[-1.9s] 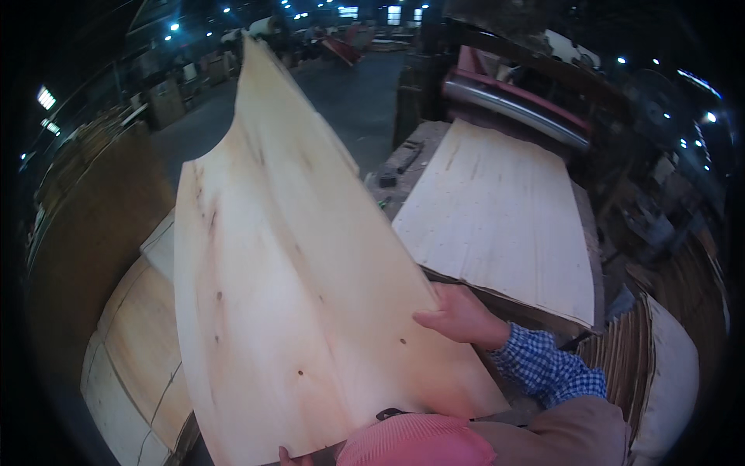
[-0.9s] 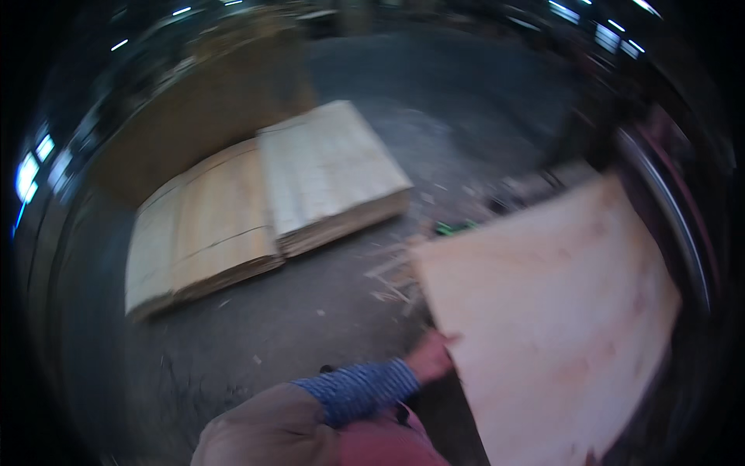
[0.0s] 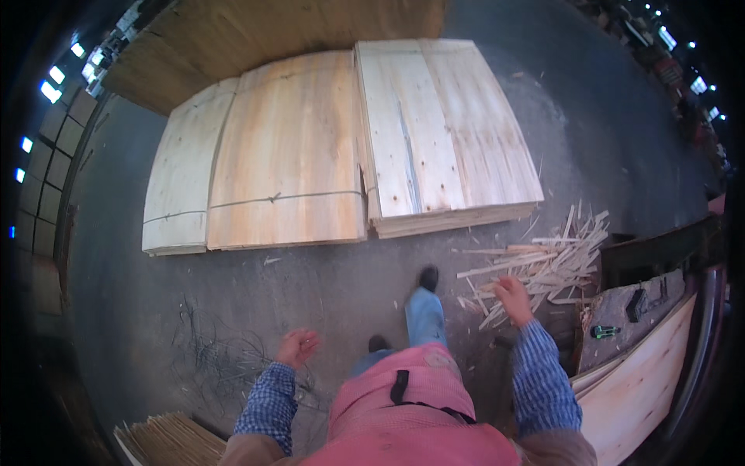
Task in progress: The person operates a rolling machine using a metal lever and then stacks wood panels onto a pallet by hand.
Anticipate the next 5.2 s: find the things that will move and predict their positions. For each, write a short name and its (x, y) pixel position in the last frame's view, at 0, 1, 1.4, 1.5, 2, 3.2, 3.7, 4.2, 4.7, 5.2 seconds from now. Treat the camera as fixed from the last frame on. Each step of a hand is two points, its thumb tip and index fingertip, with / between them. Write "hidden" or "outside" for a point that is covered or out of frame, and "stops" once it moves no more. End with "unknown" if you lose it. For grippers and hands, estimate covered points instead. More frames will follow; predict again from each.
narrow rippled veneer sheet: (480, 119) (480, 126) (485, 125) (485, 130) (434, 217) (448, 269) (496, 297) (497, 378) (469, 380) (473, 362)
knotty veneer sheet with two blue streaks: (413, 128) (424, 146) (430, 139) (420, 145) (360, 202) (349, 254) (425, 214) (450, 226) (461, 266) (446, 247)
left hand: (306, 331)/(310, 330) (377, 184)/(384, 190) (404, 162)/(407, 165) (388, 178)/(392, 181) (279, 290)/(279, 288) (270, 300)/(269, 292) (238, 280)/(256, 267) (247, 165)/(267, 159) (263, 252)/(265, 257) (252, 299)/(279, 303)
right hand: (497, 286)/(499, 281) (468, 197)/(455, 201) (470, 194)/(458, 197) (460, 208)/(449, 211) (432, 316)/(442, 319) (486, 366)/(486, 357) (413, 456)/(423, 447) outside (322, 442)/(332, 441) outside

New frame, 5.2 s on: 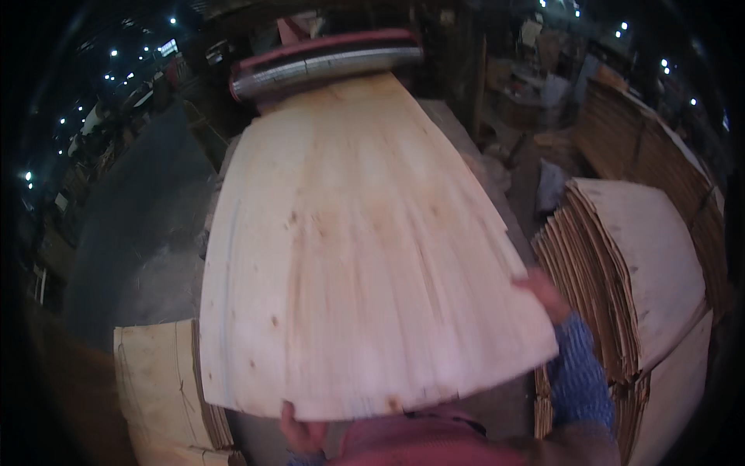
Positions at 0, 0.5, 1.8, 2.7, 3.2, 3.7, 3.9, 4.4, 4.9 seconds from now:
narrow rippled veneer sheet: (384, 216) (437, 150) (374, 197) (432, 191) (444, 171) (384, 96) (375, 105) (390, 70) (390, 70)
knotty veneer sheet with two blue streaks: (265, 239) (251, 186) (298, 212) (295, 222) (287, 213) (287, 213) (287, 213) (287, 213) (401, 139)
left hand: (285, 398)/(295, 374) (283, 244)/(292, 234) (323, 346)/(340, 337) (331, 340)/(343, 349) (354, 321)/(367, 325) (333, 317)/(330, 309) (335, 242)/(335, 242) (345, 185)/(346, 188) (337, 345)/(347, 346)
right hand: (517, 282)/(506, 278) (472, 240)/(456, 238) (484, 315)/(471, 318) (482, 327)/(475, 339) (494, 271)/(503, 262) (505, 253)/(495, 243) (484, 238)/(487, 230) (493, 295)/(506, 282) (490, 269)/(497, 259)

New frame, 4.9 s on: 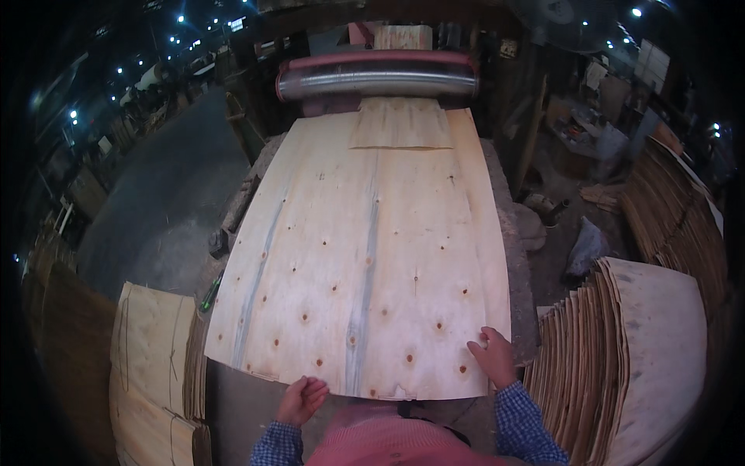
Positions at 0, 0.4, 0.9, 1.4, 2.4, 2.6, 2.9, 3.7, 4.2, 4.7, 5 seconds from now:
knotty veneer sheet with two blue streaks: (367, 233) (343, 265) (329, 249) (329, 164) (359, 117) (359, 117) (359, 117) hidden hidden hidden hidden
veneer sheet with a row of brown knots: hidden hidden hidden (366, 355) (351, 248) (360, 236) (349, 241) (310, 236) (266, 223) (274, 198) (309, 159)
left hand: (304, 379)/(313, 381) (300, 377)/(307, 387) (280, 371)/(290, 357) (305, 287)/(308, 280) (310, 388)/(332, 392) (268, 364)/(292, 353) (288, 359)/(298, 351) (241, 306)/(232, 301) (251, 293)/(255, 294) (245, 256)/(250, 261) (244, 252)/(243, 253)
right hand: (473, 347)/(484, 336) (481, 341)/(488, 336) (492, 323)/(482, 310) (480, 324)/(489, 311) (459, 331)/(454, 325) (502, 321)/(489, 313) (486, 342)/(477, 330) (506, 358)/(485, 345) (397, 363)/(410, 347) (369, 361)/(379, 350) (389, 263)/(391, 258)

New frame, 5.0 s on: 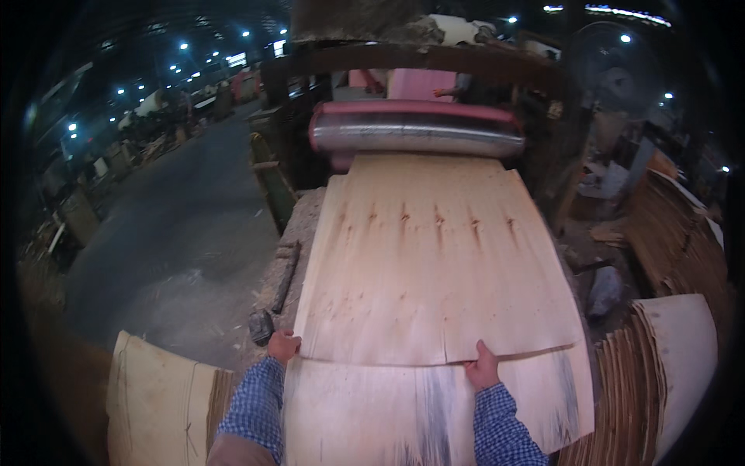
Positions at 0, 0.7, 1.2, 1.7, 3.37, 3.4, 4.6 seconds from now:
veneer sheet with a row of brown knots: (425, 245) (421, 222) (421, 222) hidden hidden hidden hidden
pale veneer sheet with gray streaks: (419, 408) (419, 408) (395, 423) (387, 398) (424, 226) (424, 226) hidden
split veneer sheet with gray streaks: hidden hidden hidden hidden (402, 368) (402, 368) (423, 351)
left hand: (302, 338)/(298, 338) (291, 431)/(284, 429) (274, 434)/(281, 433) (278, 436)/(282, 426) (289, 433)/(284, 432) (288, 432)/(282, 431) (273, 450)/(277, 440)
right hand: (482, 345)/(480, 339) (442, 368)/(451, 349) outside/(473, 460) outside/(472, 458) (445, 318)/(452, 303) (446, 326)/(453, 311) outside

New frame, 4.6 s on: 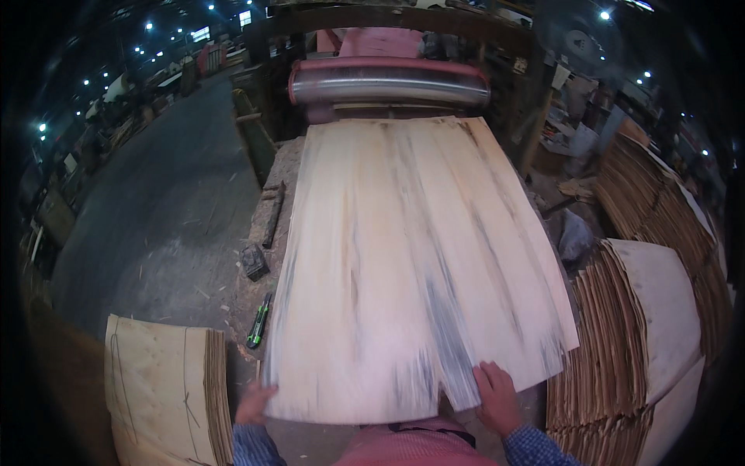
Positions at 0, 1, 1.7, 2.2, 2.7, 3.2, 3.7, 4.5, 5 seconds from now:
split veneer sheet with gray streaks: (407, 250) (395, 156) (395, 156) hidden hidden hidden hidden hidden hidden
notched veneer sheet with blue streaks: hidden (395, 287) (422, 265) (430, 253) (420, 191) (405, 158) (405, 158) hidden hidden
blue-streaked veneer sheet with a knothole: hidden hidden hidden hidden (412, 340) (412, 340) (404, 276) (411, 254) (398, 193)
left hand: (275, 384)/(277, 375) (283, 364)/(280, 366) (332, 388)/(332, 375) (326, 419)/(328, 410) (312, 365)/(310, 363) (293, 380)/(289, 382) (280, 379)/(288, 371) (312, 416)/(306, 391) (302, 328)/(301, 326)
right hand: (484, 397)/(480, 369) (439, 260)/(442, 244) (465, 398)/(471, 366) (495, 406)/(492, 378) (464, 278)/(460, 252) (442, 243)/(445, 229) (470, 372)/(475, 350) (480, 395)/(476, 382) (446, 265)/(442, 258)

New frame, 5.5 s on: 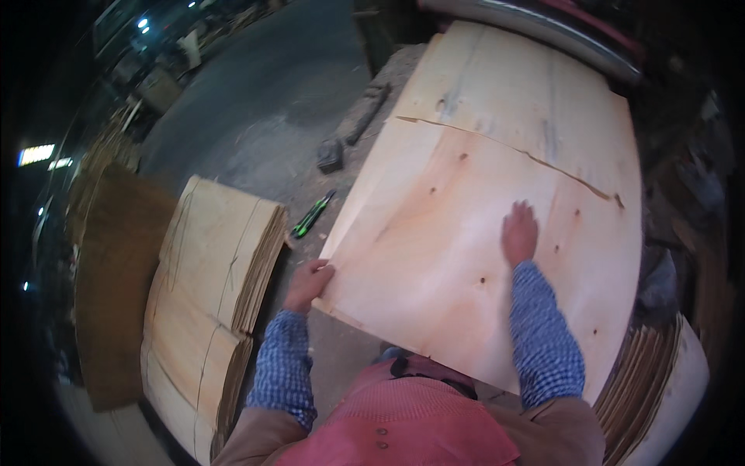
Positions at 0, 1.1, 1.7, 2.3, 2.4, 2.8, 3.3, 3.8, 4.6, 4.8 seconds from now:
pinkish veneer sheet with small knots: (466, 233) (546, 245) (526, 159) (515, 105) (520, 100) (527, 78) (527, 78) hidden hidden hidden
pinkish veneer sheet with small knots: hidden hidden (455, 235) (455, 235) (455, 235) (455, 235) (488, 219) (500, 211) (524, 137) (513, 133)
left hand: (333, 268)/(334, 265) (326, 301)/(341, 298) (343, 278)/(358, 275) (358, 323)/(363, 329) (359, 323)/(364, 329) (360, 321)/(366, 325) (358, 304)/(366, 305) (390, 316)/(401, 323) (412, 265)/(422, 266) (368, 321)/(376, 322)
right hand: (511, 222)/(519, 207) (480, 393)/(495, 368) (529, 340)/(537, 306) (539, 191)/(541, 175) (536, 197)/(540, 182) (492, 342)/(506, 320) (490, 367)/(506, 337) (505, 344)/(519, 320) (507, 284)/(515, 249) (526, 228)/(527, 199)

